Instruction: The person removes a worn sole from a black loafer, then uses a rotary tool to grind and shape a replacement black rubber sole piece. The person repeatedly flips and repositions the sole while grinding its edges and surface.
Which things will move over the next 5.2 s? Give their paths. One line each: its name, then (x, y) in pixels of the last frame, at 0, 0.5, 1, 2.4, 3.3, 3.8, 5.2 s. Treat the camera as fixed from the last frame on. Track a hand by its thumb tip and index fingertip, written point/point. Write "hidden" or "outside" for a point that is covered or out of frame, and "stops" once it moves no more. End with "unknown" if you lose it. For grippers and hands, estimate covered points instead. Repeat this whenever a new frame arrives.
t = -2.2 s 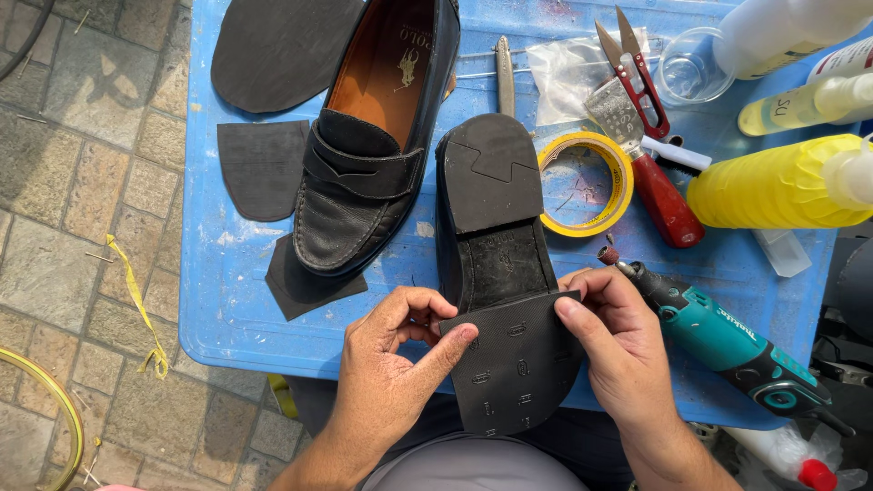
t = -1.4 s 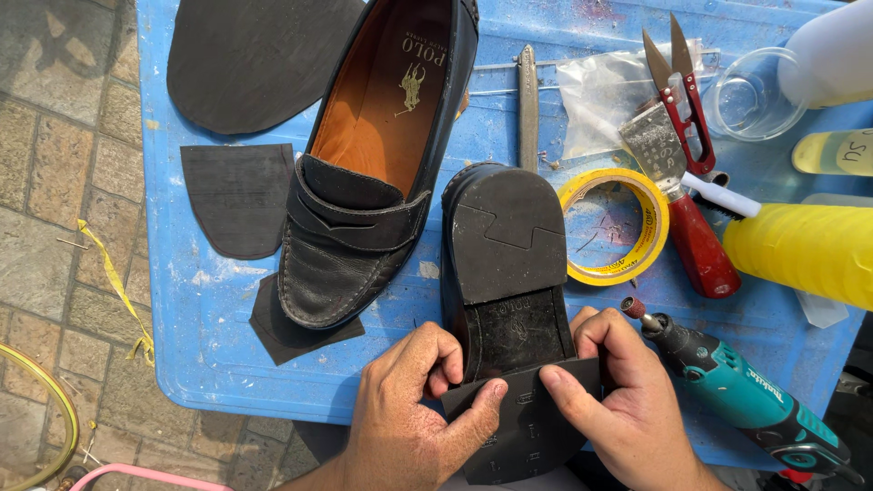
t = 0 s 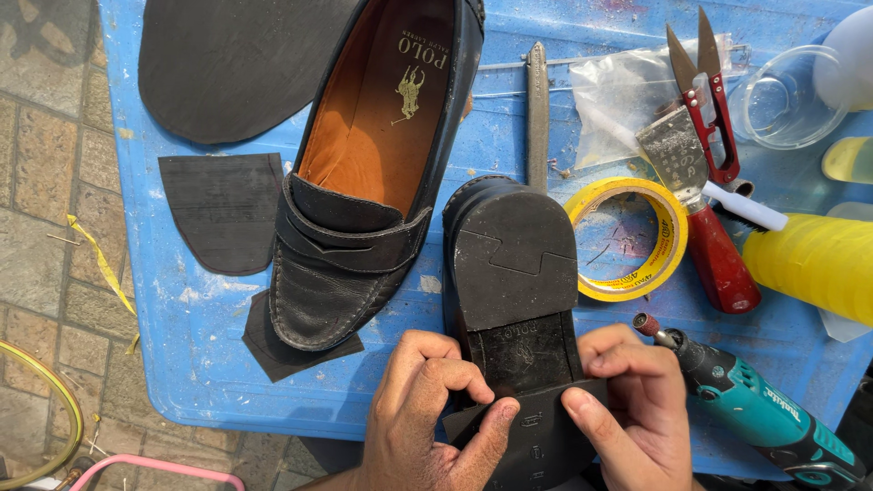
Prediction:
black leather loafer: (516, 327) (522, 324) (521, 326) (512, 325) (507, 323) (518, 323) (577, 385)
left hand: (510, 410)/(482, 385) (515, 405)/(484, 386) (496, 414)/(483, 395) (510, 406)/(426, 299) (479, 412)/(426, 291) (514, 427)/(449, 301) outside/(495, 404)
right hand: (569, 399)/(597, 369) (538, 400)/(566, 385) (541, 397)/(583, 382) (566, 395)/(580, 347) (564, 389)/(600, 362) (576, 371)/(593, 325) (559, 415)/(583, 354)

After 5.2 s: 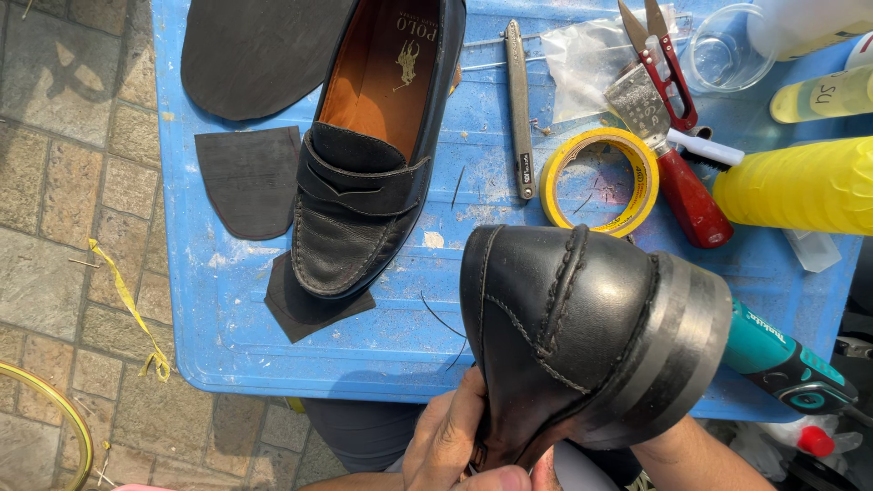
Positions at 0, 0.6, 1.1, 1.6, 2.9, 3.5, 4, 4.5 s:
black leather loafer: (573, 348) (576, 342) (584, 343) (568, 338) (453, 282) (311, 315) (229, 258) (226, 311)
black rubber half-sole piece: hidden hidden hidden hidden (455, 392) (560, 378) (530, 278) (503, 286)
left hand: (508, 455)/(496, 367) (542, 430)/(503, 380) (529, 429)/(488, 388) (506, 415)/(434, 362) (467, 323)/(427, 209) (288, 406)/(307, 347) (270, 294)/(254, 257) (498, 243)/(497, 217)
right hand: (560, 384)/(577, 321) (554, 388)/(580, 319) (555, 392)/(591, 321) (545, 400)/(601, 331) (487, 328)/(505, 312) (604, 339)/(598, 332) (591, 281)/(610, 259) (626, 292)/(667, 254)

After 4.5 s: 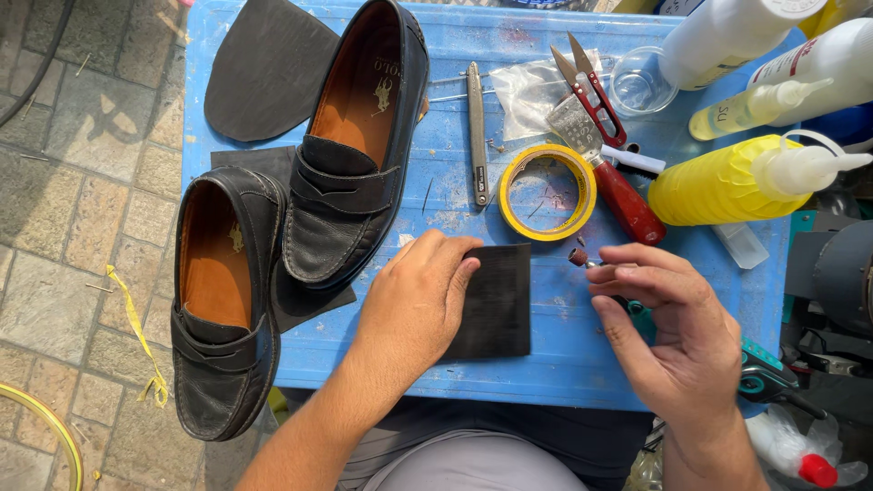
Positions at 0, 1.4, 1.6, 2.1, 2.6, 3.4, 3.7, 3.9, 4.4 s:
black rubber half-sole piece: (484, 303) (499, 333) (530, 358) (512, 394) (525, 403) (524, 428) stops
black rubber half-sole piece: (267, 71) (275, 70) (466, 217) (536, 317) (535, 335) stops
left hand: (479, 263)/(477, 239) (293, 81)/(264, 1) (437, 244)/(465, 196) (515, 383)/(530, 351) (511, 412)/(526, 375) (508, 424)/(537, 388) stops
right hand: (596, 305)/(626, 267) (535, 348)/(538, 300) (553, 363)/(569, 335) (551, 375)/(580, 348) (539, 392)/(574, 361) (549, 399)/(585, 374) stops

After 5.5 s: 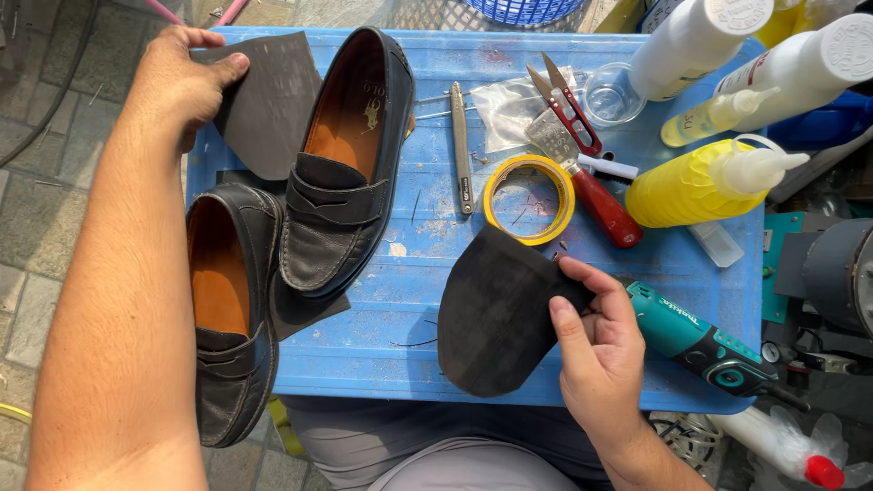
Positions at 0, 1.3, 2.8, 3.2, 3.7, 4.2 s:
black rubber half-sole piece: (502, 314) (469, 277) (491, 297) stops
teal rotary tool: (675, 331) (604, 304) (651, 292) (641, 288) (636, 294) (633, 304)
left hand: (241, 54)/(215, 33) (615, 446)/(569, 323) (483, 355)/(516, 242) (481, 356)/(514, 255) stops
right hand: (559, 309)/(566, 272) (601, 303)/(584, 274) (620, 316)/(637, 247) (613, 314)/(627, 247) (609, 322)/(618, 254) (604, 333)/(608, 259)

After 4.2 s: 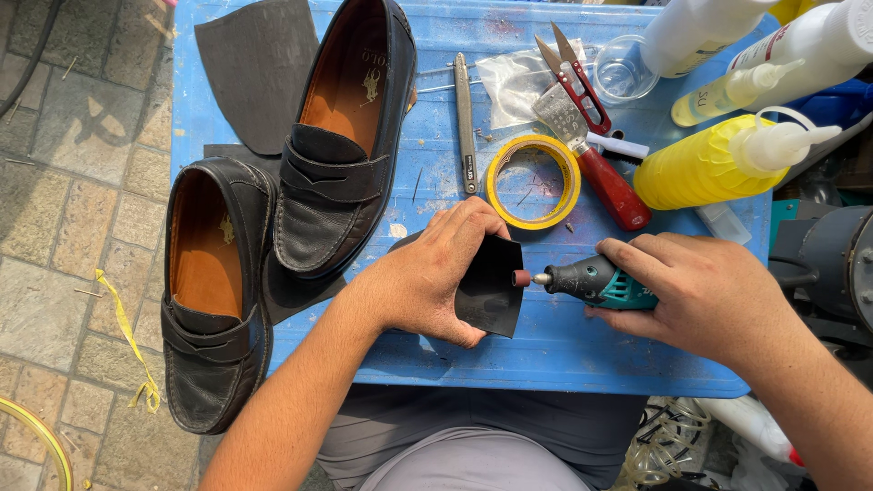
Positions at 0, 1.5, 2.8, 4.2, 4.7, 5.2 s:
black rubber half-sole piece: (483, 281) (484, 271) (489, 263) (476, 262) (500, 230) (493, 231)
teal rotary tool: (628, 286) (628, 297) (621, 342) (666, 272) (667, 268) (661, 259)
left hand: (475, 334)/(507, 235) (485, 320)/(496, 218) (492, 310)/(491, 207) (451, 298)/(491, 188) (475, 265)/(525, 181) (473, 270)/(491, 170)
right hand: (597, 316)/(602, 242) (593, 326)/(605, 257) (580, 369)/(596, 294) (631, 304)/(654, 235) (638, 300)/(660, 222) (633, 290)/(649, 218)

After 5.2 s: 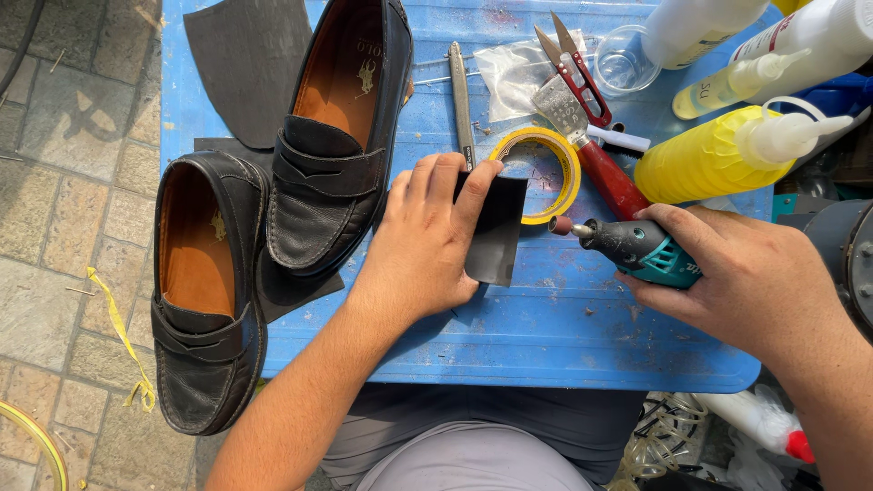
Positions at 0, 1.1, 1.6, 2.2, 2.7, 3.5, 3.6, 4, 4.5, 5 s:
black rubber half-sole piece: (491, 229) (482, 263) (483, 265) (487, 251) (487, 230) (487, 219) (488, 220) (485, 214) (484, 210) (483, 206)
teal rotary tool: (662, 256) (650, 260) (643, 266) (634, 277) (623, 285) (620, 296) (617, 301) (615, 297) (614, 301) (621, 290)
left hand: (471, 269)/(489, 166) (466, 307)/(503, 210) (470, 312)/(503, 212) (502, 288)/(493, 191) (530, 265)/(484, 176) (534, 268)/(475, 165) (535, 269)/(474, 165) (530, 263)/(468, 159) (534, 268)/(465, 156) (518, 246)/(460, 159)
right hand: (634, 288)/(650, 215) (623, 289)/(638, 214) (618, 294)/(631, 222) (612, 312)/(621, 238) (594, 318)/(615, 246) (593, 326)/(613, 254) (592, 326)/(613, 257) (586, 319)/(612, 259) (585, 325)/(611, 264) (584, 314)/(620, 249)

